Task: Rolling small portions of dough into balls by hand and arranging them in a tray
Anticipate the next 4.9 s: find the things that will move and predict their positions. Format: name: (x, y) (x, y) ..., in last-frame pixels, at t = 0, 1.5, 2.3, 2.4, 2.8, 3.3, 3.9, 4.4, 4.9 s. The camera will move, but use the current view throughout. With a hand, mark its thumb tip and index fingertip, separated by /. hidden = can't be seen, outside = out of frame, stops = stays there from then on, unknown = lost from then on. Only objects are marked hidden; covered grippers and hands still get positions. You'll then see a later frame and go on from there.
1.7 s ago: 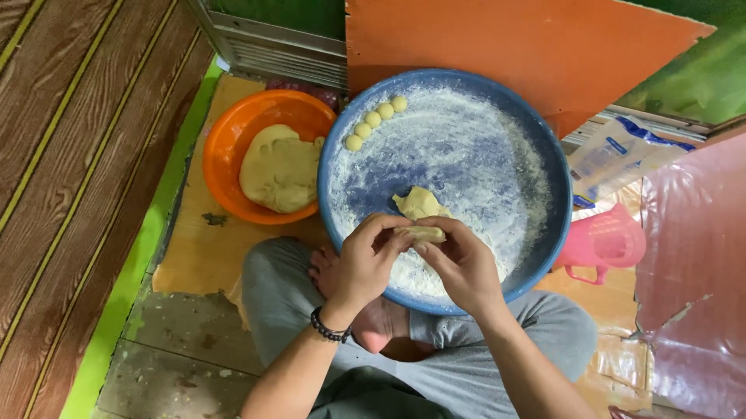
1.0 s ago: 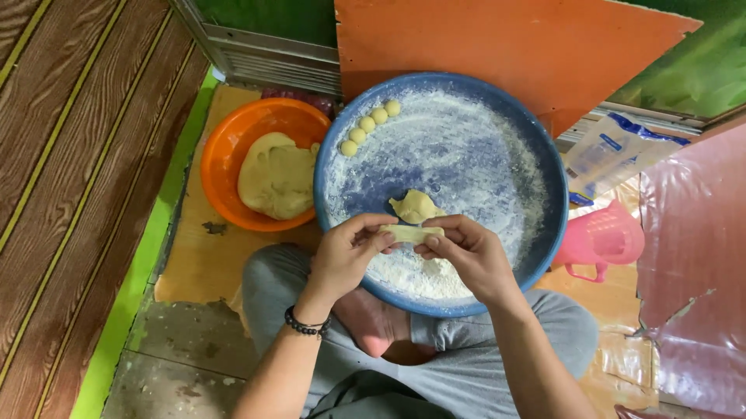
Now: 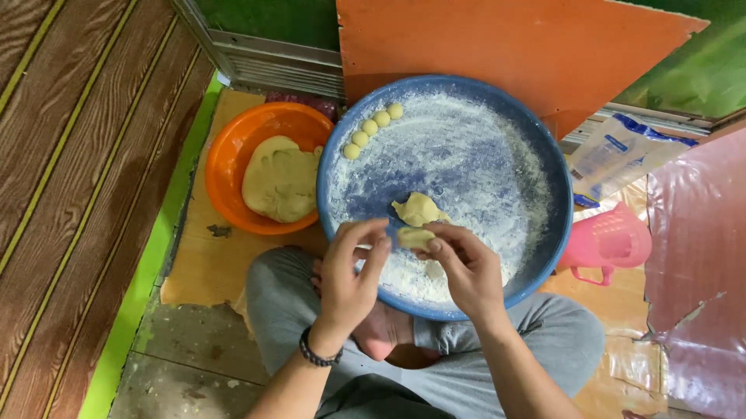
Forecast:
small pale yellow dough piece: (415, 239) (418, 254) (420, 241) (416, 234) (419, 244) (431, 248) (432, 243) (418, 239) (424, 223)
left hand: (387, 241)/(387, 218) (402, 263)/(402, 240) (405, 263)/(410, 252) (406, 256)/(398, 239) (391, 248)/(390, 223) (440, 259)/(441, 235) (417, 248)/(427, 238) (393, 238)/(396, 223) (418, 245)/(423, 218)
right hand: (430, 241)/(427, 226) (444, 250)/(441, 230) (443, 231)/(443, 217) (434, 227)/(436, 217) (420, 254)/(422, 232) (443, 254)/(440, 241) (445, 237)/(442, 226) (447, 241)/(444, 230) (419, 237)/(432, 217)

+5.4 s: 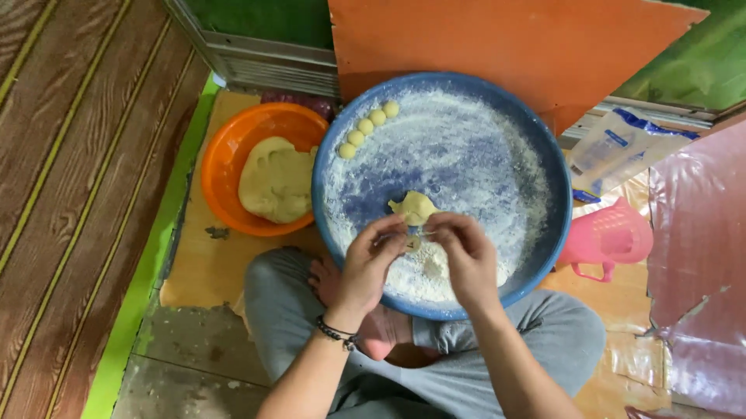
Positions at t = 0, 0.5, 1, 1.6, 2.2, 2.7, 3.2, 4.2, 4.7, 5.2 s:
small pale yellow dough piece: (411, 243) (409, 246) (405, 246) (409, 227) (418, 236) (407, 243) (395, 235) (412, 224) (407, 237) (406, 240)
left hand: (404, 236)/(402, 213) (408, 256)/(404, 235) (396, 257)/(395, 239) (372, 245)/(381, 229) (392, 242)/(389, 216) (396, 246)/(399, 245) (385, 241)/(386, 225) (393, 235)/(381, 199) (403, 246)/(406, 229) (394, 248)/(397, 229)
right hand: (442, 231)/(432, 218) (418, 254)/(415, 237) (424, 239)/(415, 232) (441, 233)/(436, 215) (428, 247)/(427, 225) (407, 252)/(404, 235) (415, 237)/(412, 223) (419, 236)/(425, 204) (423, 240)/(421, 222) (425, 237)/(425, 222)

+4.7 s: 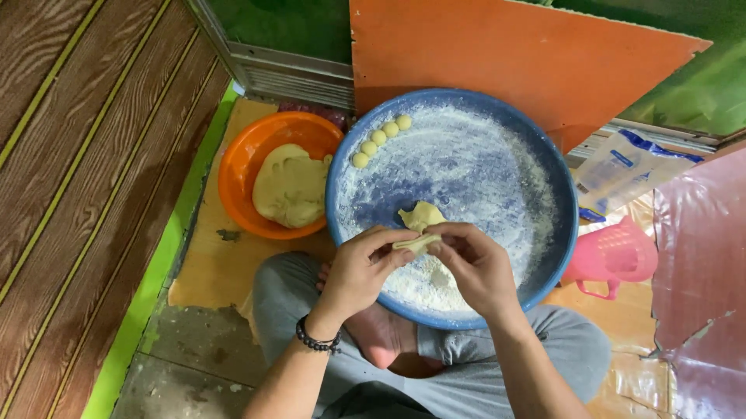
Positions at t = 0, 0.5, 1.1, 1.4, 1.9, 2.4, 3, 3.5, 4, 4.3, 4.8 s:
small pale yellow dough piece: (416, 243) (415, 246) (432, 233) (415, 246) (424, 251) (421, 247) (415, 236) (414, 246) (423, 245) (416, 235) (432, 237)
left hand: (413, 251)/(416, 235) (403, 253)/(407, 235) (416, 270)/(420, 236) (419, 249)/(420, 233) (420, 260)/(420, 243) (401, 253)/(403, 236) (412, 244)/(414, 227) (420, 250)/(421, 232) (408, 251)/(415, 238) (392, 233)/(394, 219) (402, 252)/(399, 229)
right hand: (431, 247)/(431, 230) (434, 244)/(434, 230) (431, 247)/(443, 226) (431, 256)/(425, 240) (439, 250)/(443, 229) (446, 244)/(441, 231) (416, 254)/(422, 228) (425, 261)/(423, 238) (440, 247)/(440, 232) (437, 246)/(437, 228) (439, 252)/(445, 227)

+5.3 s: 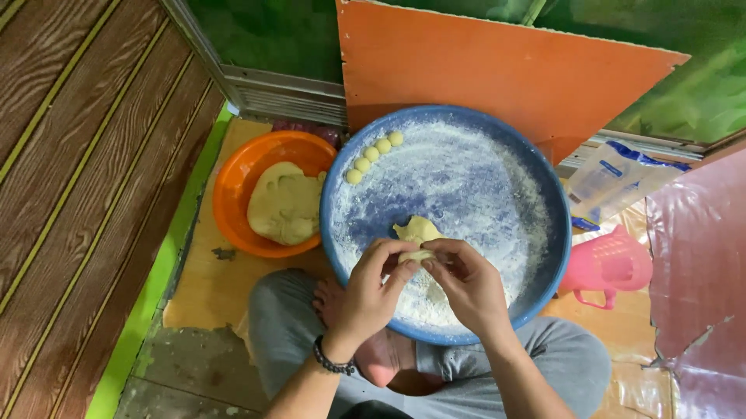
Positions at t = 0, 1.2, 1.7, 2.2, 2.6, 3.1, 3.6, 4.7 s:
left hand: (417, 262)/(416, 248) (410, 271)/(410, 240) (419, 268)/(414, 247) (408, 258)/(416, 240) (423, 274)/(435, 223) (345, 262)/(382, 230) (382, 268)/(397, 250) (406, 272)/(426, 237)
right hand: (427, 267)/(427, 250) (425, 267)/(434, 243) (422, 270)/(420, 249) (431, 265)/(432, 250) (409, 277)/(420, 216) (366, 337)/(369, 230) (369, 338)/(380, 257) (399, 294)/(423, 229)

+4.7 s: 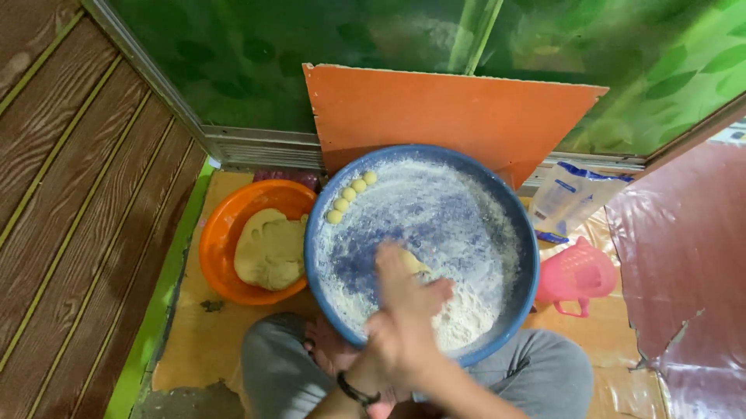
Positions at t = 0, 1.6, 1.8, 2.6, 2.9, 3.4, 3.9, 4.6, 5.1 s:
small pale yellow dough piece: hidden hidden hidden (365, 278) (358, 262) (368, 262) (390, 264) (392, 268) (385, 273)
left hand: (381, 296)/(397, 261) (356, 266)/(392, 241) (375, 279)/(410, 262) (357, 275)/(372, 258) (348, 265)/(356, 242) (358, 270)/(365, 243) (382, 273)/(386, 245) (390, 276)/(392, 249) (388, 278)/(390, 254)
right hand: (369, 317)/(387, 256) (401, 289)/(409, 255) (374, 318)/(368, 266) (428, 250)/(430, 233) (425, 266)/(424, 256) (426, 258)/(421, 259) (416, 266)/(407, 256) (402, 274)/(396, 264) (406, 282)/(402, 257)

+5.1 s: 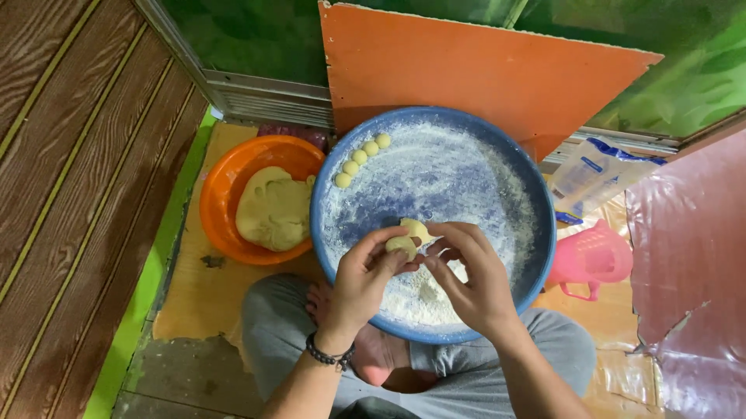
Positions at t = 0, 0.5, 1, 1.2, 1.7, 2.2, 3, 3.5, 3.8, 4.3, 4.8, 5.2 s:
small pale yellow dough piece: (401, 247) (416, 262) (415, 260) (418, 247) (413, 245) (422, 246) (413, 231) (429, 249) (425, 249) (402, 233) (424, 255) (383, 254)
left hand: (404, 252)/(407, 227) (419, 273)/(416, 254) (413, 270)/(416, 252) (411, 256)/(415, 238) (416, 252)/(415, 236) (413, 255)/(414, 240) (421, 256)/(415, 223) (422, 260)/(422, 242) (414, 259)/(414, 242) (405, 251)/(400, 218) (413, 268)/(424, 236) (379, 228)/(392, 214)
right hand: (425, 258)/(423, 231) (421, 276)/(424, 261) (423, 264)/(421, 247) (427, 253)/(425, 237) (426, 254)/(424, 235) (435, 251)/(436, 232) (420, 270)/(423, 243) (432, 254)/(432, 238) (434, 252)/(438, 233) (411, 271)/(407, 239) (426, 265)/(431, 247) (395, 295)/(390, 270)

